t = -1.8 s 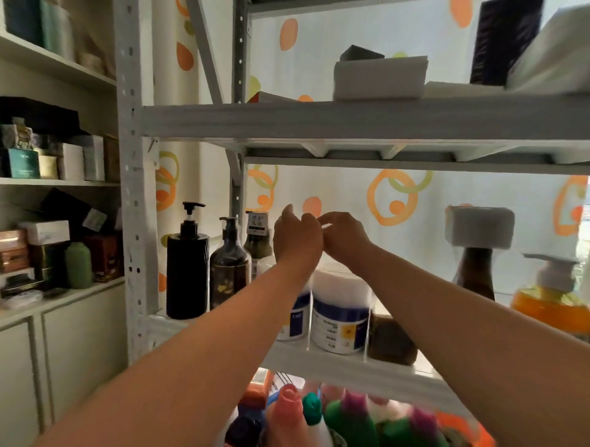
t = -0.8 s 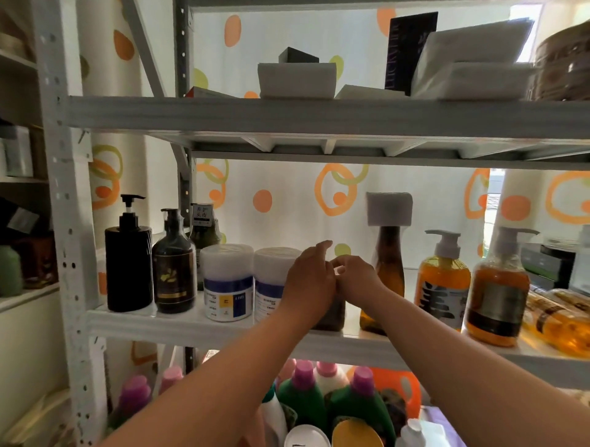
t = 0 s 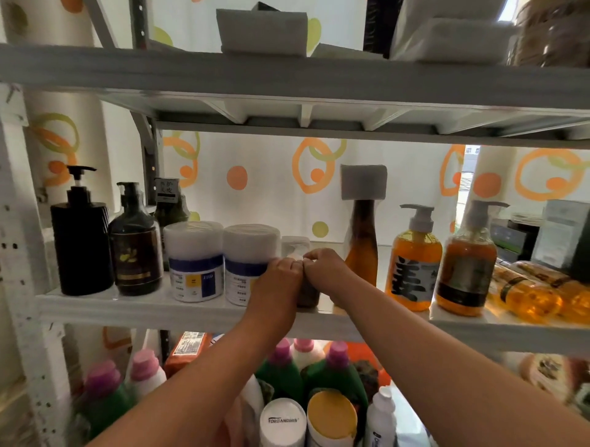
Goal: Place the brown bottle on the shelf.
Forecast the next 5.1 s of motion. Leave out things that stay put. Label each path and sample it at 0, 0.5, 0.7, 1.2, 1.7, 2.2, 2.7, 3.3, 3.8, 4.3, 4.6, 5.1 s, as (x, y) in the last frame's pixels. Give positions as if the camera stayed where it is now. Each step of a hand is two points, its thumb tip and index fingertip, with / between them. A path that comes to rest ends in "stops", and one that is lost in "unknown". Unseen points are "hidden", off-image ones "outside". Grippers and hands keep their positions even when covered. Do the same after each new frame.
dark brown bottle with foam-wrapped top: (304, 275) (303, 276) (305, 276) (301, 264) (304, 250) (304, 244) stops
left hand: (304, 277)/(307, 258) (301, 277)/(300, 252) (304, 275)/(301, 252) (303, 312)/(299, 279) (307, 304)/(302, 275) (303, 299)/(300, 281) (288, 294)/(283, 273) (286, 292)/(285, 277) (351, 295)/(342, 274) (350, 302)/(355, 294) (354, 306)/(357, 295) (341, 296)/(345, 293)
right hand: (305, 263)/(297, 266) (300, 261)/(296, 263) (304, 261)/(298, 265) (303, 250)/(307, 253) (299, 261)/(310, 230) (303, 269)/(320, 230) (309, 282)/(319, 245) (313, 279)/(315, 251) (377, 297)/(384, 279) (372, 308)/(366, 294) (356, 299)/(365, 296) (350, 295)/(368, 293)

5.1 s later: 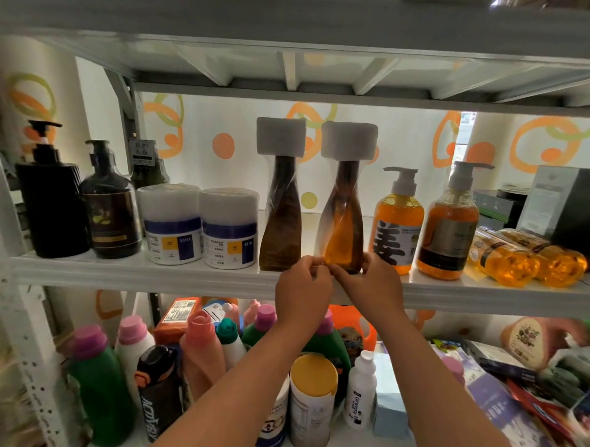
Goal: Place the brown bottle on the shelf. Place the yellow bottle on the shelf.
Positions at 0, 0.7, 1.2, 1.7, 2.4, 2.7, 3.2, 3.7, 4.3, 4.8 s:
left hand: (319, 259)/(324, 256) (317, 265)/(314, 252) (318, 265)/(315, 253) (320, 267)/(319, 254) (211, 251)/(184, 238) (189, 249)/(139, 225) (192, 251)/(151, 236) (68, 243)/(20, 235) (81, 241)/(44, 228) (80, 240)/(46, 226)
right hand: (329, 258)/(348, 258) (341, 268)/(350, 265) (342, 268)/(349, 267) (346, 269)/(349, 264) (241, 275)/(245, 256) (210, 243)/(209, 200) (210, 233)/(208, 201) (103, 267)/(94, 249) (84, 236)/(133, 191) (87, 235)/(136, 191)

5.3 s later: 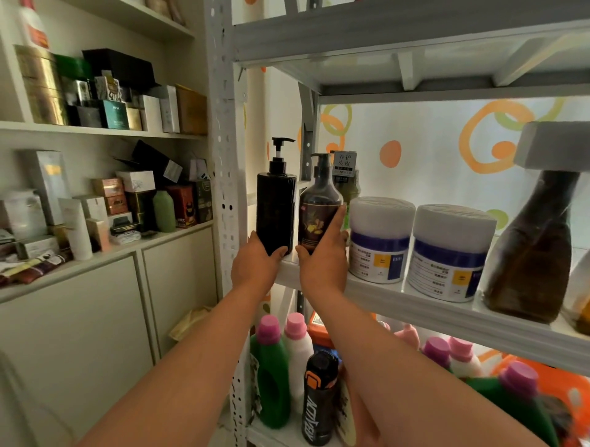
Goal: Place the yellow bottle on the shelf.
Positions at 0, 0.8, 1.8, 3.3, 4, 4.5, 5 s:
left hand: (285, 243)/(266, 233) (549, 256)/(557, 266) outside outside outside outside outside
right hand: (301, 243)/(346, 204) outside outside outside outside outside outside

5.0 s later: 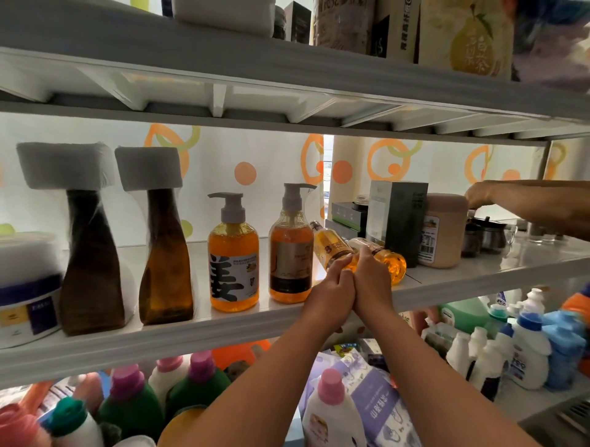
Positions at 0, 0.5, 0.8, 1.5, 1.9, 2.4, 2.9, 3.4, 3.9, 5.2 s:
yellow bottle with black cap: (384, 263) (384, 263) (384, 263) (384, 263) (384, 263) (384, 263) (380, 262) (370, 254) (375, 252) (372, 238)
left hand: (348, 264)/(351, 250) (359, 276)/(359, 259) (360, 280)/(358, 263) (356, 291)/(356, 276) (352, 286)/(354, 280) (353, 288)/(356, 277) (381, 281)/(379, 260) (388, 246)/(389, 256) (394, 262)/(390, 248) (387, 279)/(390, 273)
right hand: (346, 257)/(358, 239) (345, 268)/(357, 254) (344, 268)/(356, 257) (327, 281)/(351, 268) (351, 271)/(356, 264) (336, 281)/(354, 266) (387, 256)/(394, 243) (382, 251)/(383, 250) (382, 258)/(387, 253) (370, 270)/(385, 265)

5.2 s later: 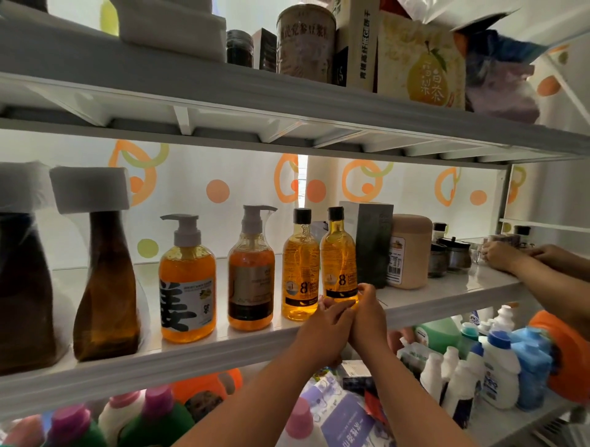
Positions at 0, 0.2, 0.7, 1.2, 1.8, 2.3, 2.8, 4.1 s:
yellow bottle with black cap: (338, 260) (342, 262) (345, 262) (344, 262) (343, 263) (340, 264) (336, 266) (327, 270)
left hand: (350, 303)/(355, 296) (350, 305)/(356, 303) (357, 313)/(360, 303) (352, 318)/(351, 300) (319, 308)/(303, 286) (318, 322)/(317, 301) (287, 320)/(292, 308) (241, 329)/(246, 322)
right hand: (336, 292)/(352, 287) (328, 297)/(346, 294) (334, 297)/(347, 293) (335, 298)/(350, 297) (331, 294)/(347, 288) (327, 294)/(342, 289) (324, 290)/(350, 277) (240, 316)/(257, 301)

